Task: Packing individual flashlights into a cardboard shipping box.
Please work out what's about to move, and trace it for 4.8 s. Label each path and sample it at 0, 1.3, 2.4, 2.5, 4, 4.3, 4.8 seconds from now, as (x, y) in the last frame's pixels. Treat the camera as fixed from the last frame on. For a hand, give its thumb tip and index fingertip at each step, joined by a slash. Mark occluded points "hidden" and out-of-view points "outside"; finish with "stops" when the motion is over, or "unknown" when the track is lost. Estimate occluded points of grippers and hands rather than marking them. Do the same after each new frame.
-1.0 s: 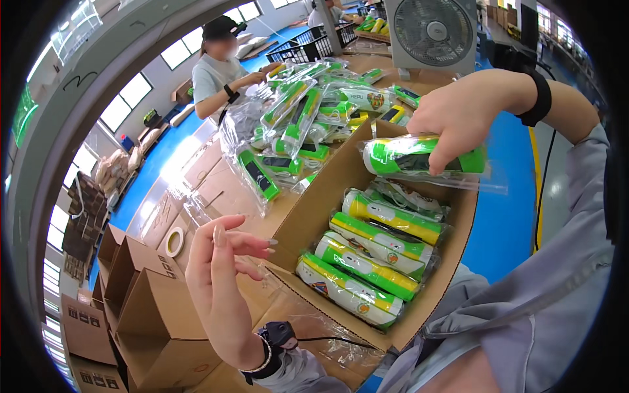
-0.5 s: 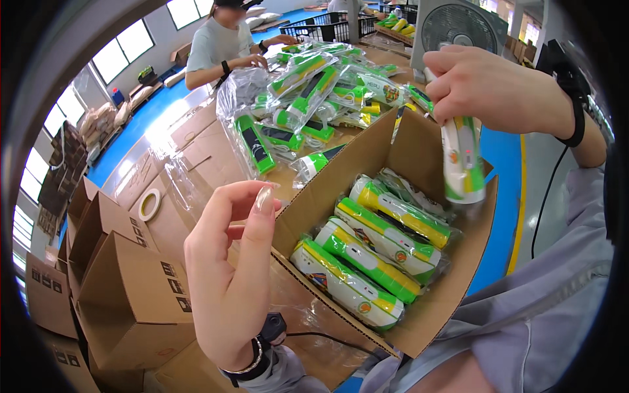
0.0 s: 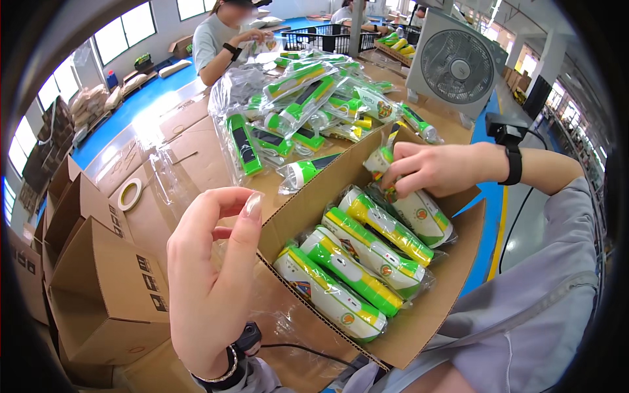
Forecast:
green and white flashlight in plastic bag: (413, 201) (398, 218) (400, 206) stops
green solar flashlight in plastic bag: (243, 144) (241, 147) (131, 111) (133, 104) (265, 172) (268, 170) (355, 153)
left hand: (253, 205)/(251, 203) (256, 149)/(236, 160) (94, 134)/(126, 103) (86, 141)/(118, 102) (218, 250)/(91, 137) (138, 258)/(102, 174) (262, 219)/(193, 132)
right hand: (419, 188)/(410, 193) (410, 225)/(383, 203) (295, 120)/(287, 105) (282, 114)/(267, 92) (316, 242)/(286, 198) (313, 226)/(274, 182) (331, 237)/(287, 185)

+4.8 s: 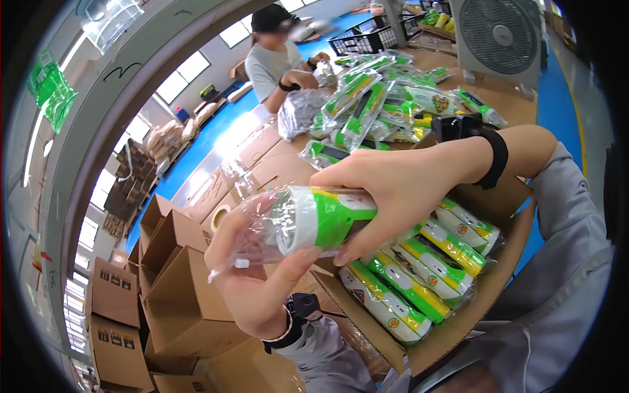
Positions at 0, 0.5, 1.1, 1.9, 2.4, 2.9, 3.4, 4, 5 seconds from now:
green solar flashlight in plastic bag: (339, 218) (476, 183) (475, 176) (474, 153) (479, 184) (478, 174) (472, 185) (463, 186) (467, 190)
left hand: (299, 256)/(243, 201) (244, 221)/(230, 183) (281, 215)/(273, 185) (268, 224)/(271, 194) (360, 236)/(347, 209) (337, 238)/(337, 225) (340, 238)/(337, 235) (334, 243)/(334, 221) (335, 242)/(335, 224)
right hand: (358, 264)/(326, 222) (490, 214)/(456, 198) (497, 185)/(487, 196) (467, 191)/(459, 141) (453, 189)/(484, 175) (450, 168)/(473, 151) (461, 189)/(481, 163) (483, 205)/(453, 154) (453, 180)/(451, 166)

